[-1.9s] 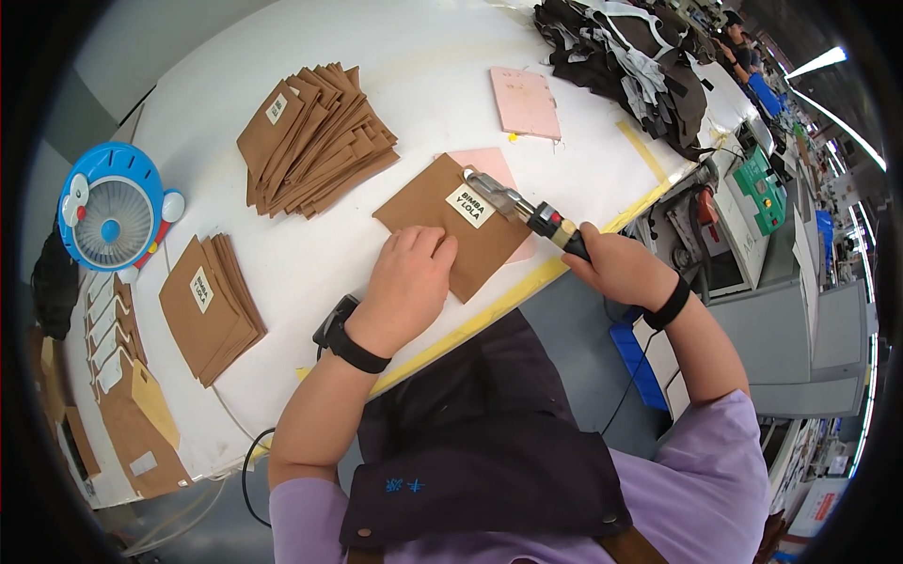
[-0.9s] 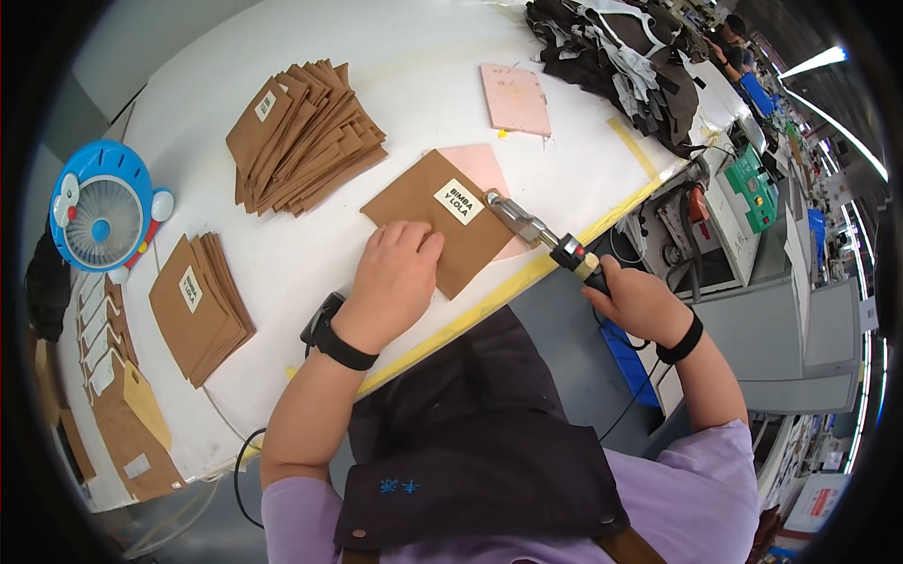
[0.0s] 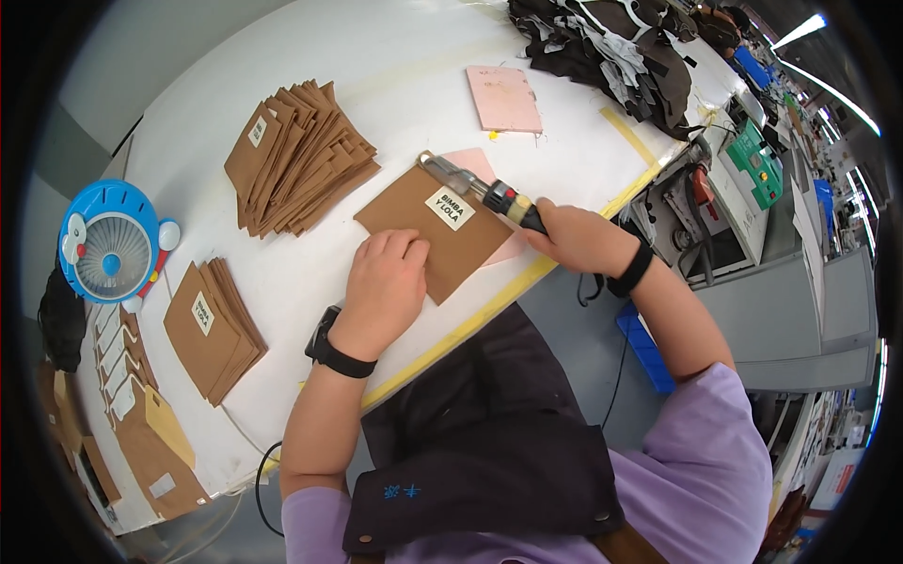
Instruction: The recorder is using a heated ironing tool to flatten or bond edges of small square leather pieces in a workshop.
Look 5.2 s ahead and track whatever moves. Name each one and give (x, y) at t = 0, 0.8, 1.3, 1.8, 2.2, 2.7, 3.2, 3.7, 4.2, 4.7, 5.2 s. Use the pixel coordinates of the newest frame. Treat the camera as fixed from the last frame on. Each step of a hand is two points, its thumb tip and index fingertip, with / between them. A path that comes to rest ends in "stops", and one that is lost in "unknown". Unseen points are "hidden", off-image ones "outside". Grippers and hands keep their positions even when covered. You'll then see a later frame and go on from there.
heated ironing tool with black handle: (499, 197) (493, 193) (556, 260) (498, 202) (530, 228) (491, 182) stops
brown leather square with white label: (433, 231) (435, 229) (428, 228) (440, 229) (432, 229) (318, 349) (204, 327) (194, 327) (192, 321) (194, 318) (189, 313)
left hand: (416, 268)/(425, 244) (416, 265)/(429, 243) (412, 264)/(423, 243) (414, 266)/(426, 244) (394, 208)/(386, 186) (288, 310)/(283, 304) (179, 302)/(171, 292) (233, 357)/(222, 341) (217, 361)/(214, 349) (226, 361)/(221, 345) (205, 350)/(196, 335)
right hand: (527, 236)/(549, 222) (521, 234)/(544, 223) (577, 303)/(599, 287) (523, 243)/(546, 231) (554, 270)/(574, 263) (511, 217)/(522, 226) stops

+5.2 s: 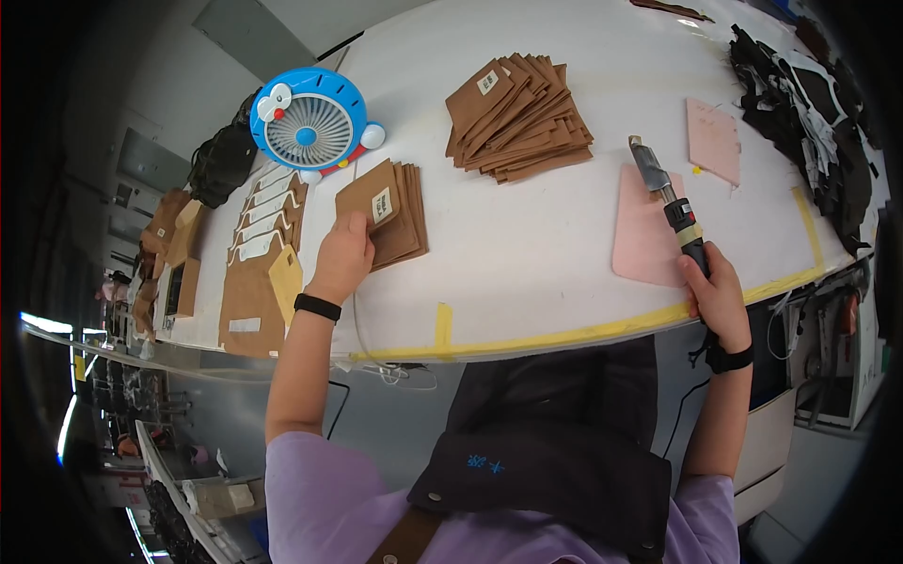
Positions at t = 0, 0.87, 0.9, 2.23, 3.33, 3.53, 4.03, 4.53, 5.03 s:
heated ironing tool with black handle: (679, 214) (680, 214) (680, 215) (681, 216) (681, 217) (681, 217) (682, 206) (689, 210) (683, 305)
brown leather square with white label: (368, 204) (370, 210) (370, 210) (372, 226) stops
brown leather square with white label: (480, 94) (480, 94) (480, 94) (480, 94) (478, 91) (485, 85) (600, 213) (594, 216) (609, 224)
left hand: (364, 241)/(364, 225) (396, 200)/(380, 205) (397, 202)/(380, 206) (385, 194)/(386, 184) (482, 112)/(475, 106) (487, 102)/(482, 101) (611, 256)/(614, 247) (598, 264)/(606, 255) (615, 272)/(624, 265)
right hand: (682, 258)/(689, 266) (683, 259)/(688, 264) (683, 259)/(688, 264) (684, 259)/(688, 263) (682, 261)/(687, 267) (683, 260)/(688, 269) (680, 251)/(686, 264) (684, 257)/(687, 265) (679, 353)/(699, 345)

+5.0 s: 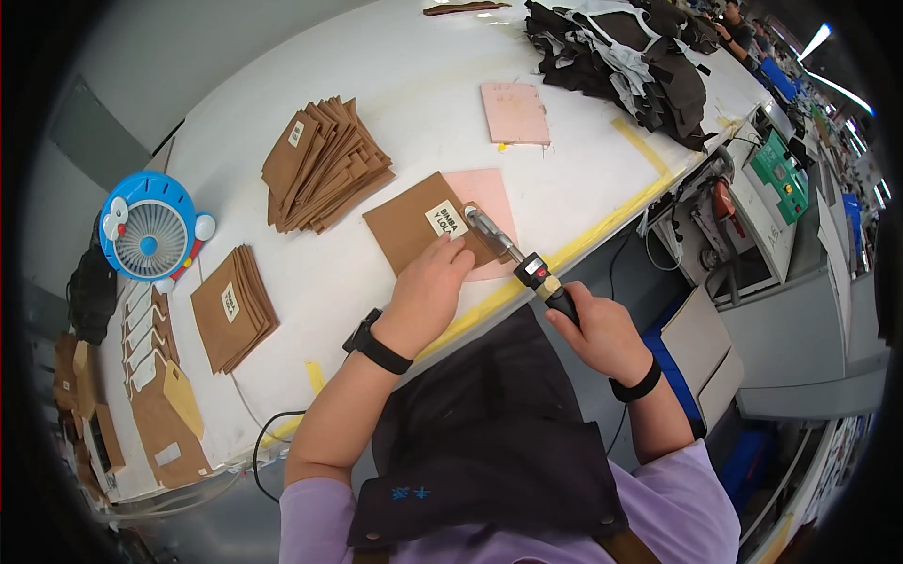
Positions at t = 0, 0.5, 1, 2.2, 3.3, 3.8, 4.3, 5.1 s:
heated ironing tool with black handle: (532, 271) (521, 251) (513, 239) (503, 223) (532, 265) (536, 271) (509, 238) (552, 293)
left hand: (454, 270)/(460, 260) (462, 278)/(469, 267) (470, 285)/(479, 275) (472, 288)/(473, 279) stops
right hand: (549, 313)/(567, 297) (539, 292)/(562, 282) (528, 278)/(553, 268) (521, 266)/(546, 256) (547, 310)/(573, 295) (545, 310)/(572, 299) (524, 275)/(551, 268) (566, 337)/(592, 325)

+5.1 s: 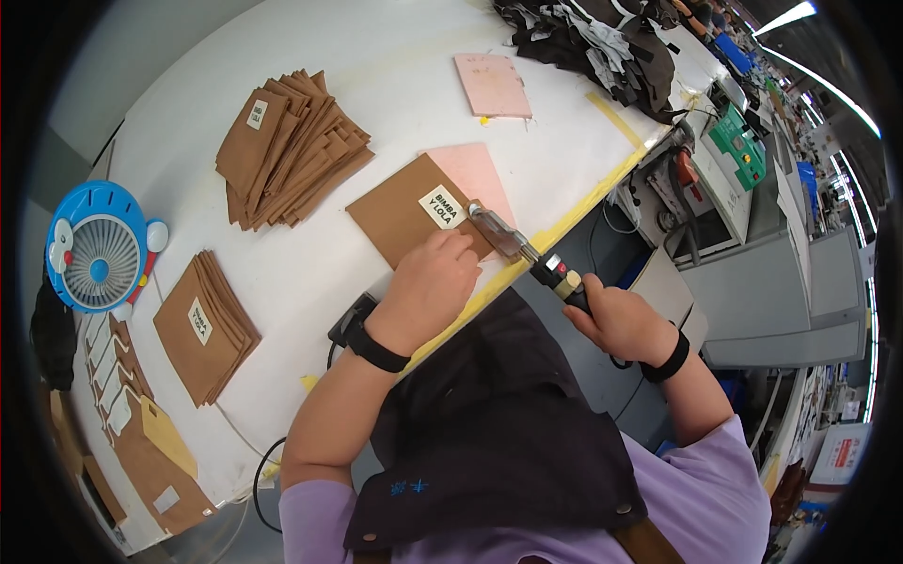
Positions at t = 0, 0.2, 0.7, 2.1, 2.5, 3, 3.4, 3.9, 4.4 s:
heated ironing tool with black handle: (549, 269) (512, 219) (552, 277) (469, 169) (477, 162) (485, 161) stops
brown leather square with white label: (419, 216) (424, 217) (419, 215) (428, 217) (420, 216) (435, 218) (307, 328) (198, 331) (193, 322)
left hand: (475, 273)/(470, 262) (477, 276)/(473, 263) (476, 273)/(471, 261) (477, 272)/(477, 253) (496, 279)/(496, 229) (391, 212)/(371, 197) (266, 311)/(260, 294) (176, 274)/(177, 248) (268, 148)/(260, 147)
right hand: (569, 312)/(590, 297) (537, 262)/(559, 251) (570, 316)/(591, 301) (490, 204)/(511, 210) (494, 191)/(500, 211) (503, 190)/(510, 206) stops

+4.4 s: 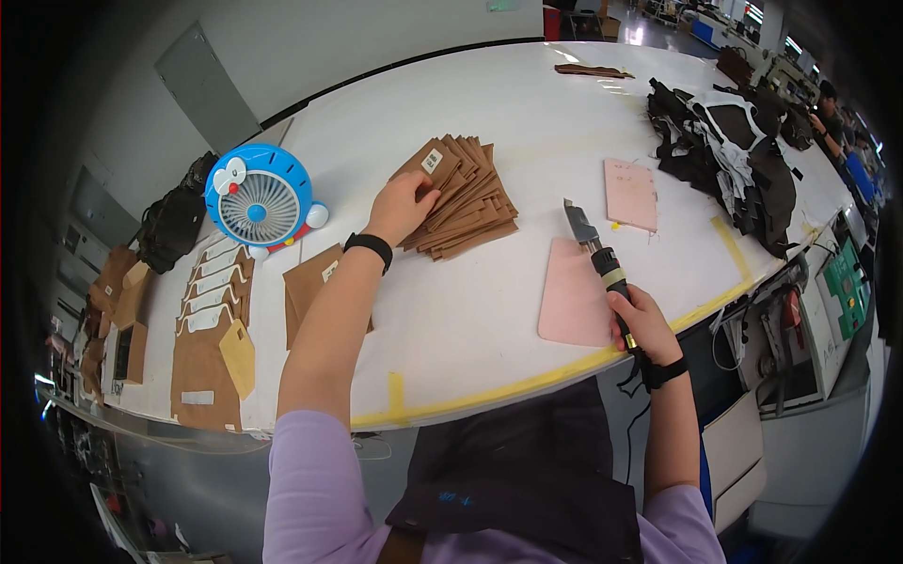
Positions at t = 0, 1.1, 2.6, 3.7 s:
heated ironing tool with black handle: (605, 262) (624, 343) (604, 305) (603, 288)
brown leather square with white label: (426, 169) (547, 290) (539, 290) (539, 292)
left hand: (433, 191)/(426, 188) (556, 340)/(563, 330) (558, 344)/(569, 335) (560, 350)/(571, 341)
right hand: (610, 294)/(610, 306) (631, 384)/(648, 371) (612, 346)/(635, 341) (612, 330)/(634, 332)

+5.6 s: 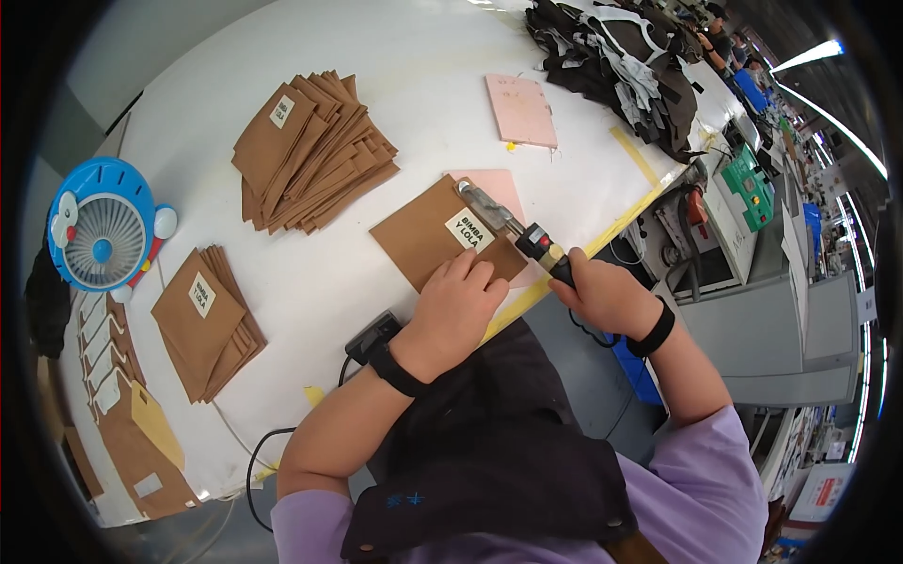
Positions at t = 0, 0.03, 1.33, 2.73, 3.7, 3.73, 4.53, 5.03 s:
heated ironing tool with black handle: (533, 241) (530, 238) (544, 265) (526, 187) (515, 186) (514, 187) stops
brown leather square with white label: (446, 237) (446, 237) (451, 236) (462, 276) (201, 305) (202, 304) (185, 310) (189, 321)
right hand: (550, 282)/(573, 268) (548, 279)/(571, 266) (561, 310)/(583, 298) (534, 221)/(540, 235) (526, 223)/(535, 235) stops

